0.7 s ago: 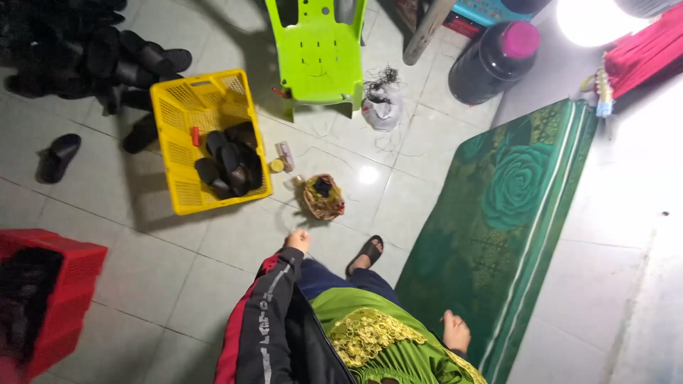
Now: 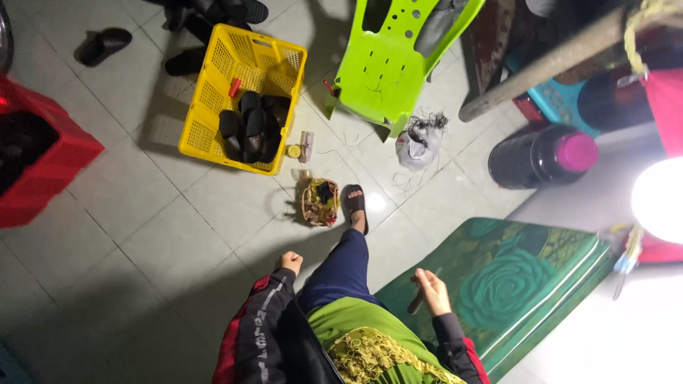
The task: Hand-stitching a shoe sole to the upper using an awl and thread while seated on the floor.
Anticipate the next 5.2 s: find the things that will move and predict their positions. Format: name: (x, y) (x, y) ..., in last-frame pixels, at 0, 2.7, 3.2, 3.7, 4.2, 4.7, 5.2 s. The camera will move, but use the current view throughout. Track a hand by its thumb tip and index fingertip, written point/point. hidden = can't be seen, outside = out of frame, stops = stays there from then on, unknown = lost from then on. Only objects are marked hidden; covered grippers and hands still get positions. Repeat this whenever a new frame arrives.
small white packet: hidden hidden (341, 109) (346, 147) (325, 151) (263, 153) (261, 133)
right hand: (421, 272)/(415, 277) (351, 111)/(347, 111) (329, 116)/(326, 111) (332, 163)/(333, 160) (309, 157)/(311, 157) (248, 143)/(246, 146) (227, 117)/(227, 115)

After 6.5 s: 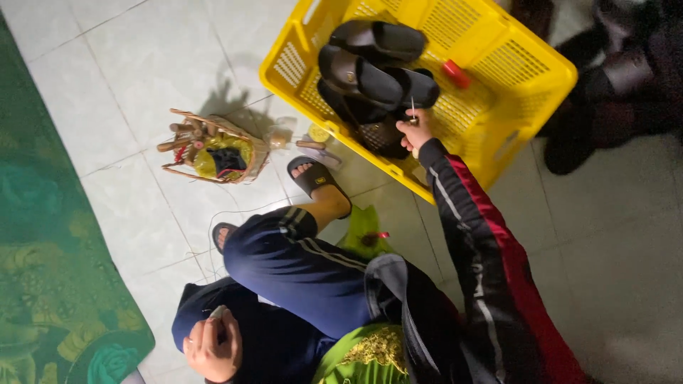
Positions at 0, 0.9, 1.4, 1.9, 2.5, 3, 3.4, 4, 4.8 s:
brown slide sandal with black sole: (361, 77) (394, 77) (289, 285) (255, 299) (246, 308) (254, 303) (249, 304) (244, 308) (261, 304)
wooden-handled awl: (413, 117) (424, 116) (328, 286) (319, 320) (320, 370) (319, 363) (314, 360) (312, 364) (333, 349)
left hand: (223, 313)/(222, 312) (235, 311)/(228, 308) (230, 346)/(234, 299) outside/(235, 337) outside/(258, 329) (301, 371)/(261, 323) (297, 369)/(262, 323) (301, 370)/(265, 323) (314, 370)/(278, 324)
right hand: (400, 124)/(408, 114) (425, 80)/(431, 81) (317, 300)/(314, 290) (306, 309)/(302, 280) (321, 362)/(301, 349) (320, 359)/(290, 351) (322, 354)/(287, 354) (320, 355)/(288, 353) (332, 353)/(323, 340)

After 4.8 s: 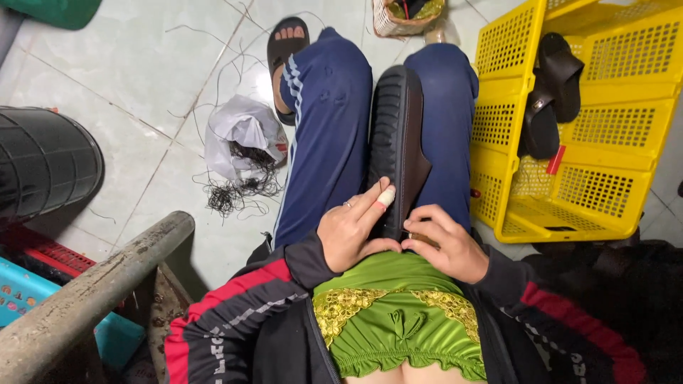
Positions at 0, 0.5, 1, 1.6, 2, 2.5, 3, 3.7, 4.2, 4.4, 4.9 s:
brown slide sandal with black sole: (398, 155) (397, 154) (393, 151) (386, 175) (391, 231) (391, 231) (391, 231) (391, 231) (391, 231) (391, 231) (404, 178)
wooden-handled awl: (420, 237) (424, 238) (431, 237) (416, 260) (414, 289) (433, 307) (433, 307) (433, 307) (433, 307) (434, 290) (435, 260)
black stitching thread: hidden hidden hidden (385, 243) (395, 275) (366, 254) (354, 231) (372, 274) (397, 270) (403, 274) (400, 244)
left hand: (404, 246)/(394, 187) (407, 241)/(391, 181) (404, 241)/(388, 180) (388, 268)/(380, 247) (353, 300)/(375, 277) (251, 263)/(256, 240) (107, 289)/(57, 226) (336, 271)/(312, 225) (384, 289)/(376, 277) (391, 313)/(398, 305) (387, 251)/(380, 224)
right hand: (409, 243)/(406, 227) (410, 239)/(403, 220) (431, 241)/(402, 222) (416, 248)/(398, 221) (418, 271)/(405, 273) unknown

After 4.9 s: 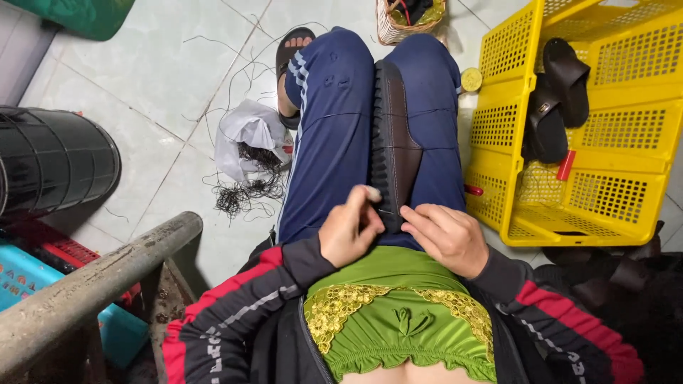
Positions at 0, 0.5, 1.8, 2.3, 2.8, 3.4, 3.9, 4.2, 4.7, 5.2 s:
brown slide sandal with black sole: (394, 147) (377, 147) (365, 109) (365, 109) (365, 109) (365, 109) (365, 109) (365, 109) (347, 106) (348, 111)
wooden-handled awl: (425, 228) hidden (586, 222) (610, 109) (551, 142) (428, 167) (415, 187) (439, 196) (384, 187) (383, 189)
black stitching thread: (393, 219) (447, 196) (447, 216) (426, 182) (328, 151) (213, 115) (282, 170) (311, 181) hidden hidden
left hand: (380, 229)/(374, 200) (343, 217)/(347, 185) unknown
right hand: (407, 223)/(402, 207) (639, 154)/(646, 118) (549, 203)/(560, 193) (568, 110)/(577, 102) (527, 139)/(527, 117) (414, 171)/(406, 153) (394, 193)/(388, 169) (413, 196)/(407, 181) (375, 195)/(354, 179) (386, 195)/(352, 180)

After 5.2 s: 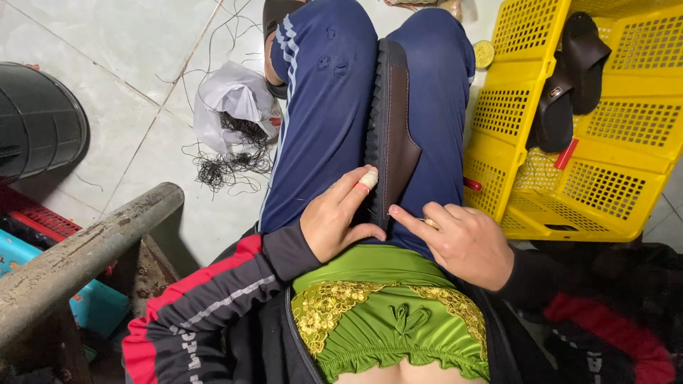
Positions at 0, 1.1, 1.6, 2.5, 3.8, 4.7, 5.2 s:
brown slide sandal with black sole: (393, 137) (380, 136) (381, 142) (371, 133) (417, 154) stops
wooden-handled awl: (429, 223) (425, 227) (418, 228) hidden (468, 234) (425, 251) (429, 252)
black stitching thread: hidden (299, 190) (299, 190) (299, 210) (402, 232) (377, 233) (368, 213)
left hand: (387, 239)/(374, 173) (389, 236)/(373, 186) (392, 234)/(373, 189) (392, 236)/(386, 201) (401, 249)/(384, 242) (359, 224)/(368, 236) (352, 158)/(361, 194)
right hand: (427, 225)/(392, 208) (415, 231)/(396, 208) (404, 229)/(396, 209) (449, 230)/(434, 218) (444, 246)/(439, 215) (410, 252)/(398, 233) (411, 252)/(397, 240)

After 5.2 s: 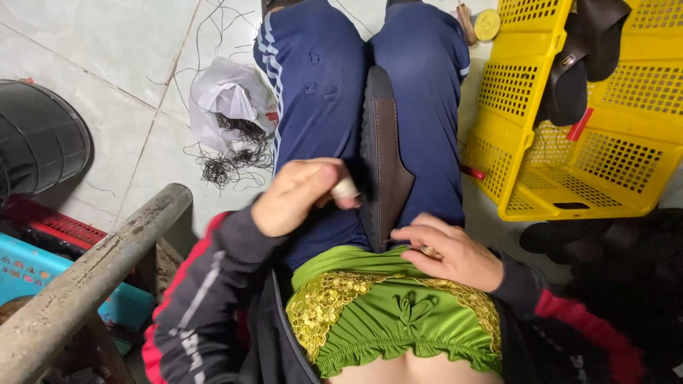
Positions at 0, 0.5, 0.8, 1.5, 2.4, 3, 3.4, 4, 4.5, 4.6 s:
brown slide sandal with black sole: (384, 160) (368, 143) (365, 142) (383, 150) (371, 140) (386, 144) (388, 146) (397, 156) (390, 145) (387, 145)
wooden-handled awl: (429, 251) (422, 223) (420, 224) (407, 232) (426, 222) hidden hidden (427, 241) (428, 216) (427, 216)
black stitching thread: (363, 213) (293, 188) (293, 188) hidden hidden (405, 228) (433, 210) (376, 209) (343, 211) (343, 211)
left hand: (333, 163)/(349, 197) (377, 234)/(359, 173) (378, 239)/(363, 175) (377, 243)/(373, 189) (375, 220)/(363, 209) (383, 240)/(377, 240) (370, 226)/(354, 209) (351, 136)/(379, 156) (382, 225)/(369, 168) (383, 228)/(373, 172)
right hand: (411, 250)/(395, 239) (410, 229)/(388, 210) (411, 229)/(384, 211) (402, 239)/(398, 216) (424, 221)/(394, 208) (436, 237)/(420, 228) (525, 201)/(512, 194) (412, 239)/(399, 230) (424, 218)/(396, 205) (424, 217)/(394, 204)

